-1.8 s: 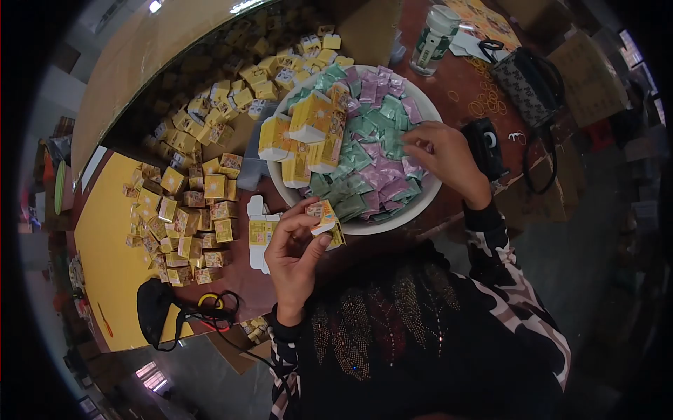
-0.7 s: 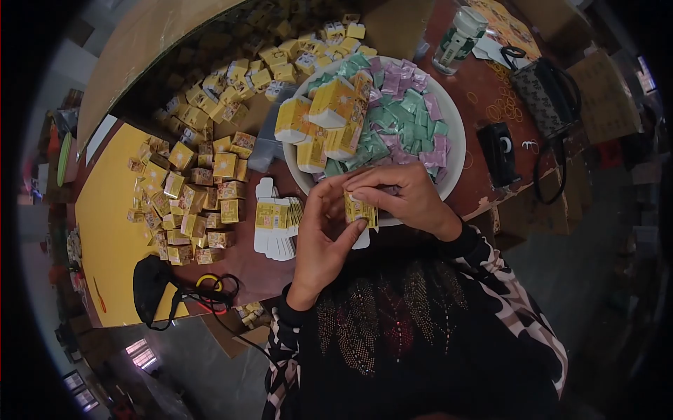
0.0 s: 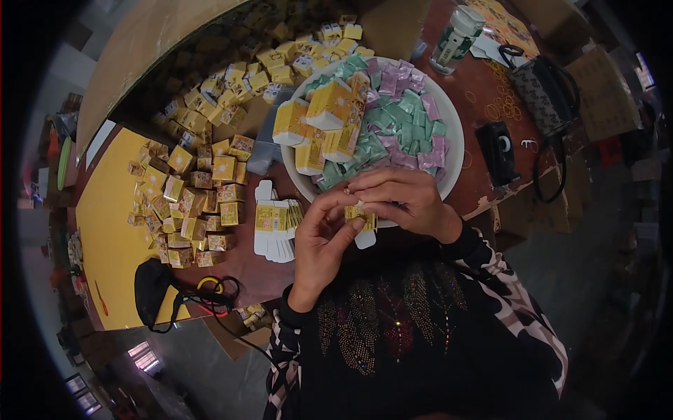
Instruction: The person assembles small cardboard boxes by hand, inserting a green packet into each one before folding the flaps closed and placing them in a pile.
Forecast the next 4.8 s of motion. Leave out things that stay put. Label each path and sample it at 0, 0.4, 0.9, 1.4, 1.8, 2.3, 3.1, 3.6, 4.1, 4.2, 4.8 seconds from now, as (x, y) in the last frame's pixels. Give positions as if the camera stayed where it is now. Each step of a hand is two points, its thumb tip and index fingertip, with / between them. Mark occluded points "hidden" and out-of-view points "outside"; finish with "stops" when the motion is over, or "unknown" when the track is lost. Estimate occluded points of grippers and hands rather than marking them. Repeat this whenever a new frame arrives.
small yellow cardboard box: (361, 216) (365, 211) (364, 212) (364, 205) (361, 206) (362, 207) (364, 211) (363, 209) (363, 191) (366, 199) (368, 201)
left hand: (360, 225)/(350, 196) (368, 222)/(353, 183) (370, 221)/(364, 194) (367, 218)/(352, 178) (368, 220)/(345, 168) (375, 217)/(346, 158) (371, 219)/(361, 184) (371, 218)/(356, 178) (370, 213)/(354, 165) (371, 222)/(354, 170) (368, 228)/(362, 190)
right hand: (366, 209)/(361, 197) (370, 204)/(371, 197) (379, 203)/(384, 195) (377, 200)/(374, 191) (379, 205)/(380, 198) (390, 203)/(390, 195) (374, 200)/(374, 194) (378, 199)/(368, 183) (377, 193)/(369, 169) (379, 188)/(369, 167) (374, 191)/(367, 168)

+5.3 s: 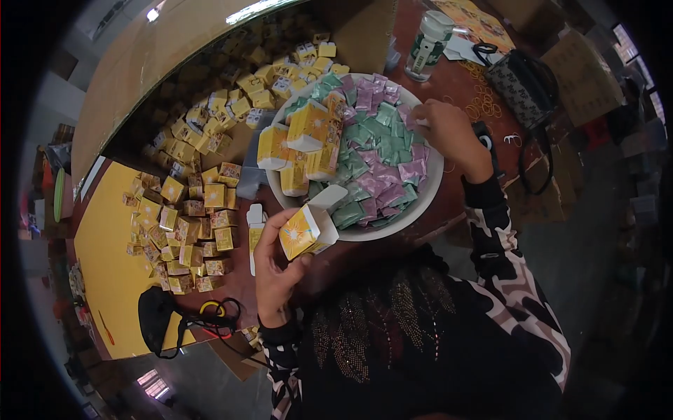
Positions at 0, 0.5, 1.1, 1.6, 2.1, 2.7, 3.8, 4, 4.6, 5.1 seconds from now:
small yellow cardboard box: (307, 231) (341, 205) (342, 216) (355, 230) (342, 220) (344, 221) (205, 166) stops
small yellow cardboard box: hidden hidden hidden hidden hidden hidden hidden (261, 236) (322, 228) (340, 236)
left hand: (311, 254)/(290, 204) (350, 231)/(328, 195) (356, 235)/(329, 194) (356, 244)/(346, 214) (347, 230)/(308, 190) (349, 232)/(316, 197) (238, 207)/(208, 186) (279, 246)/(238, 221) (337, 247)/(298, 205) (346, 252)/(335, 219)
right hand: (423, 129)/(419, 119) (376, 170)/(373, 163) (349, 192)/(347, 180) (358, 242)/(334, 204) (346, 233)/(330, 217) (342, 216)/(332, 207) (361, 197)/(350, 174) (359, 196)/(348, 182) (328, 250)/(312, 195) (339, 242)/(321, 198)

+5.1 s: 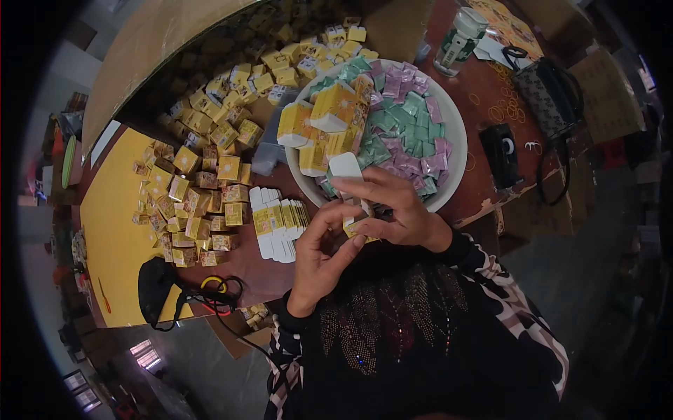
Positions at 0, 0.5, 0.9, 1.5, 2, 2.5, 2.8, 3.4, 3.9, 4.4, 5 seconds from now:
small yellow cardboard box: (357, 222) (352, 220) (353, 215) (360, 217) (351, 208) (325, 213) (321, 208) (349, 206) (356, 206) (356, 210) (371, 225)
green packet: hidden hidden hidden hidden hidden hidden (408, 109) (373, 184) (367, 192) (364, 214) hidden
left hand: (361, 239)/(354, 203) (348, 228)/(322, 199) (357, 226)/(328, 193) (359, 228)/(341, 192) (352, 218)/(335, 199) (315, 223)/(319, 182) (317, 217)/(318, 181) (357, 232)/(341, 188) (371, 230)/(344, 193) (372, 233)/(331, 185) (371, 245)/(365, 214)
right hand: (357, 227)/(341, 180) (353, 235)/(337, 212) (361, 221)/(348, 205) (367, 208)/(368, 201) (404, 172)/(401, 154) (398, 128)/(392, 114) (421, 111)/(412, 103) (394, 177)/(393, 166) (379, 183)/(379, 173) (364, 198)/(368, 179) (369, 228)/(347, 195)

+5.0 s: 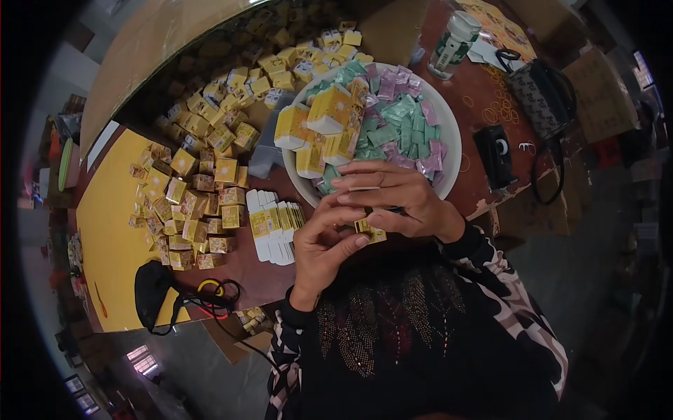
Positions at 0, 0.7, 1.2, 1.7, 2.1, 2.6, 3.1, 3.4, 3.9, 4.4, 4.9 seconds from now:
small yellow cardboard box: (368, 225) (357, 209) (357, 209) (267, 162) (242, 151) stops
small yellow cardboard box: hidden hidden hidden hidden hidden (262, 217) (253, 218) (326, 221) (352, 225) (356, 218) (359, 215)
left hand: (369, 244)/(362, 213) (362, 222)/(326, 182) (360, 219)/(328, 181) (280, 178)/(272, 163) (268, 197)/(238, 182) (285, 222)/(243, 208) (262, 220)/(232, 206) (347, 234)/(300, 190) (359, 247)/(348, 215) (353, 233)/(322, 188) (367, 228)/(333, 179)
right hand: (367, 226)/(344, 194) (362, 215)/(344, 199) (359, 204)/(343, 191) (376, 172)/(366, 139) (382, 174)/(372, 157) (380, 176)/(370, 166) (382, 184)/(373, 172) (342, 228)/(327, 190) (358, 242)/(341, 195) (360, 226)/(346, 198) (367, 218)/(358, 200)

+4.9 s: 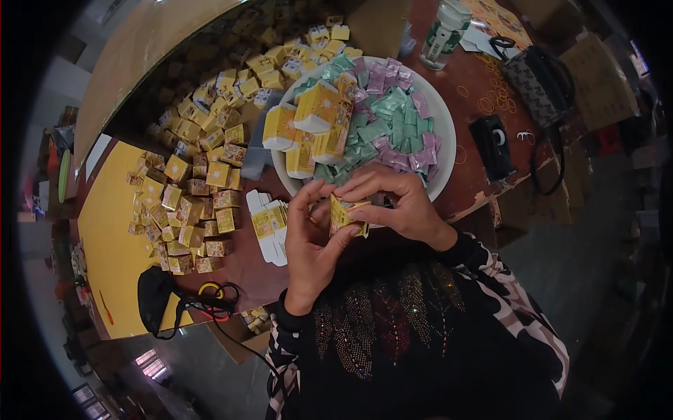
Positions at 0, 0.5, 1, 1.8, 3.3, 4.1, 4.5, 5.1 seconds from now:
small yellow cardboard box: (348, 215) (350, 220) (351, 220) (344, 212) (328, 206) (352, 201) (361, 212) (352, 206)
green packet: hidden hidden hidden hidden (415, 161) (360, 204) hidden hidden
left hand: (357, 228)/(320, 180) (355, 226)/(342, 193) (355, 222)/(349, 198) (344, 212)/(331, 189) (323, 225)/(316, 184) (361, 222)/(335, 182) (366, 235)/(357, 197) (359, 224)/(327, 187)
right hand: (356, 218)/(347, 201) (357, 210)/(355, 200) (359, 206)/(362, 204) (352, 228)/(344, 188) (420, 162)/(413, 150) (365, 191)/(364, 180) (366, 232)/(347, 192) (362, 225)/(346, 200)

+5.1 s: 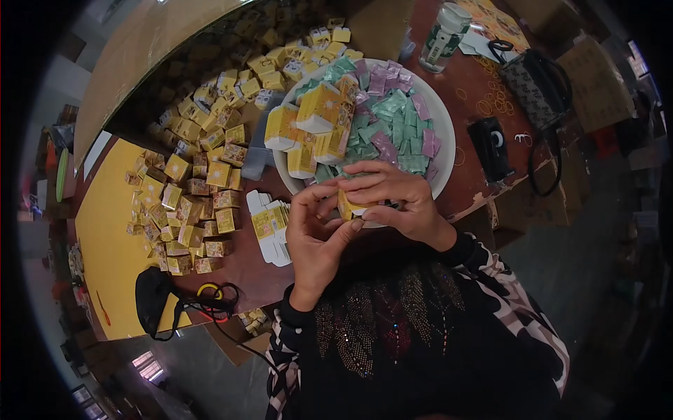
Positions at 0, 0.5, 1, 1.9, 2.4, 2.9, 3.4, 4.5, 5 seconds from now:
small yellow cardboard box: (355, 205) (357, 205) (355, 208) (186, 160) hidden hidden hidden hidden hidden
small yellow cardboard box: hidden hidden hidden (262, 224) (264, 217) (258, 230) (339, 226) (346, 218) (350, 217)
left hand: (362, 223)/(330, 186) (363, 223)/(335, 189) (357, 223)/(335, 185) (213, 177)/(183, 161) (287, 226)/(241, 208) (272, 234)/(227, 207) (352, 251)/(333, 205) (351, 232)/(321, 188) (352, 230)/(328, 187)
right hand: (364, 224)/(350, 199) (361, 198)/(361, 190) (362, 197)/(362, 189) (374, 185)/(365, 166) (371, 188)/(362, 173) (367, 194)/(360, 179) (353, 236)/(334, 185) (352, 228)/(343, 207) (356, 201)/(357, 194)

